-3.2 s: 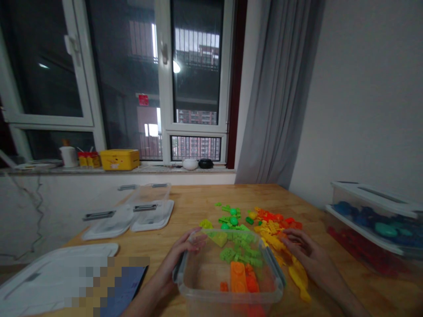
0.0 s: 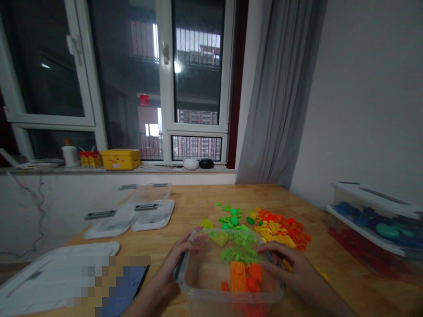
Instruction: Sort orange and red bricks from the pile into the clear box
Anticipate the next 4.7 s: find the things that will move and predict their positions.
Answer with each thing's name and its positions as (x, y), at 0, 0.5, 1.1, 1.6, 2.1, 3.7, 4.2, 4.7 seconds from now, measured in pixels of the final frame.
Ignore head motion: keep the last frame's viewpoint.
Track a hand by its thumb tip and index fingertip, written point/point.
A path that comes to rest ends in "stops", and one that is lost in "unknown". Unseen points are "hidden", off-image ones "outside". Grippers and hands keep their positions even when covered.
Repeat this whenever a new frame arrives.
right hand: (262, 263)/(258, 254) (289, 225)/(287, 226) (301, 239)/(298, 242) (306, 242)/(305, 246) (305, 234)/(302, 234) (306, 251)/(303, 253) (300, 240)/(298, 241) unknown

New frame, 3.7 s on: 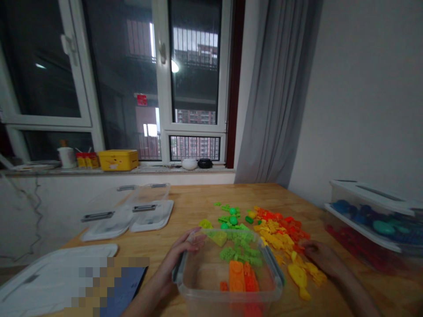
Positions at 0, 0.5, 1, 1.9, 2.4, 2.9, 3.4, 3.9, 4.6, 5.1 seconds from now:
small orange brick: hidden hidden hidden hidden (298, 246) (295, 237) (259, 265) hidden hidden hidden
right hand: (304, 250)/(302, 251) (298, 238)/(297, 239) unknown

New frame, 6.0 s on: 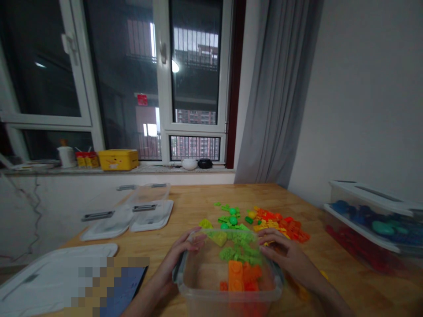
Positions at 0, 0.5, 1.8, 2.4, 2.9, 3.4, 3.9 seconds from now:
wide orange brick: hidden hidden hidden hidden (296, 233) (272, 232) (251, 249)

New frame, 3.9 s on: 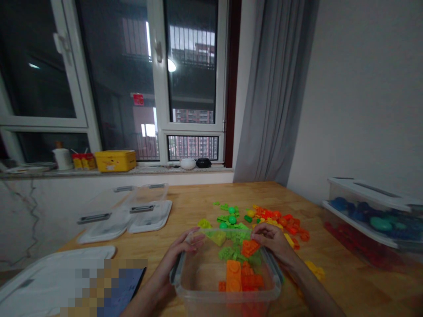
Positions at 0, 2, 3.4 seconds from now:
wide orange brick: (250, 248) (244, 266) (244, 266)
small red-orange brick: hidden (281, 226) (256, 225)
right hand: (253, 234)/(254, 233) (281, 229)/(278, 229) (256, 223)/(253, 223)

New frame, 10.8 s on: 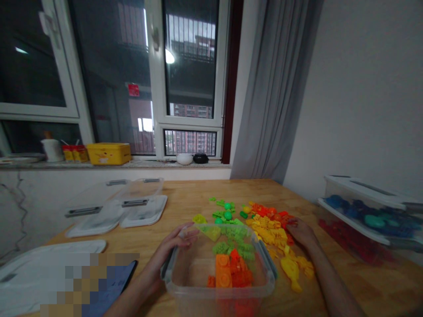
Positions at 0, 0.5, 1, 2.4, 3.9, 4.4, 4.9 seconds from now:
small bright orange piece: (289, 224) (256, 210) (242, 237) (243, 261) stops
right hand: (287, 224)/(287, 224) (256, 210)/(255, 207) (243, 229)/(240, 228) unknown

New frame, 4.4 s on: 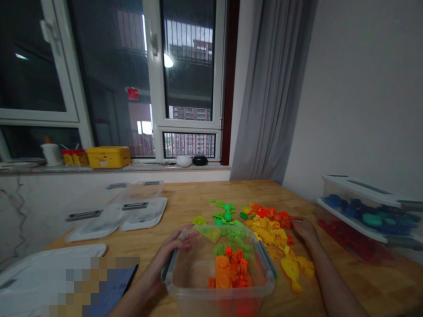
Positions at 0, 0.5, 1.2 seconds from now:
red-orange toy piece: (290, 220) (290, 220) (278, 218)
right hand: (291, 220)/(291, 220) (289, 223)/(288, 223) (277, 211)/(275, 209)

